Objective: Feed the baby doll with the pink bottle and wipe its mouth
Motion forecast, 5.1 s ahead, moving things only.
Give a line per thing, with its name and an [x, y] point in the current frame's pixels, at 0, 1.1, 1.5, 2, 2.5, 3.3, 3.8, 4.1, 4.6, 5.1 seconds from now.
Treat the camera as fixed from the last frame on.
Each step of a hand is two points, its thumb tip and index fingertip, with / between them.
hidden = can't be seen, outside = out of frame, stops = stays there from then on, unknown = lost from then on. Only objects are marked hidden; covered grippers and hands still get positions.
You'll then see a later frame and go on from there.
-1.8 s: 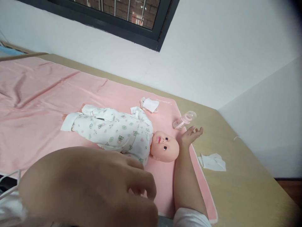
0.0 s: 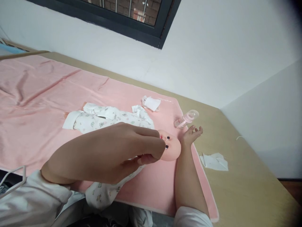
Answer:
pink baby bottle with handles: [183, 121] [183, 121] [183, 121] [183, 121] [183, 121] [185, 121] [183, 121] [184, 122] [182, 107] [154, 112]
clear bottle cap: [193, 115] [193, 115] [193, 115] [193, 115] [193, 115] [193, 118] [192, 116] [193, 118] [205, 106] [175, 106]
left hand: [134, 151]/[138, 162] [140, 153]/[141, 166] [138, 154]/[140, 167] [140, 154]/[142, 167] [143, 161]/[156, 174] [144, 175]/[147, 180] [129, 184]/[126, 194] [127, 200]/[135, 193] [155, 135]/[171, 116] [153, 121]/[164, 98]
right hand: [194, 125]/[200, 127] [194, 125]/[200, 127] [194, 125]/[200, 127] [194, 124]/[200, 127] [198, 118]/[203, 115] [189, 118]/[198, 114] [183, 118]/[197, 112] [190, 118]/[200, 114] [202, 106]/[215, 98] [174, 111]/[181, 95]

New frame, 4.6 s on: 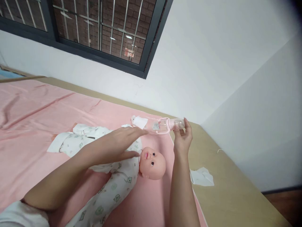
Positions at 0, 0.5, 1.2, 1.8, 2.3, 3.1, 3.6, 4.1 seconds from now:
pink baby bottle with handles: [164, 125] [139, 131] [135, 135] [133, 134] [115, 113] [107, 115] [108, 118] [105, 119]
clear bottle cap: [179, 124] [153, 126] [148, 131] [155, 128] [175, 136] [168, 144] stops
left hand: [137, 152]/[149, 135] [136, 139]/[144, 120] [129, 141]/[139, 133] [126, 140]/[135, 132] [116, 122]/[119, 109] [109, 120]/[106, 109] [106, 116]/[107, 112] [102, 118]/[103, 113]
right hand: [175, 125]/[184, 118] [149, 131]/[155, 118] [142, 134]/[146, 121] [153, 131]/[158, 117] [170, 137]/[178, 131] [170, 139]/[175, 140] stops

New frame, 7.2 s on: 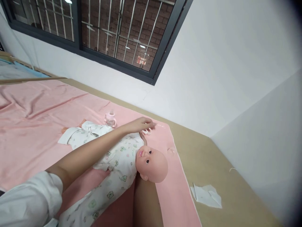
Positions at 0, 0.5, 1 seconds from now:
left hand: [157, 124]/[153, 130] [111, 120]/[108, 111] [112, 123]/[112, 115]

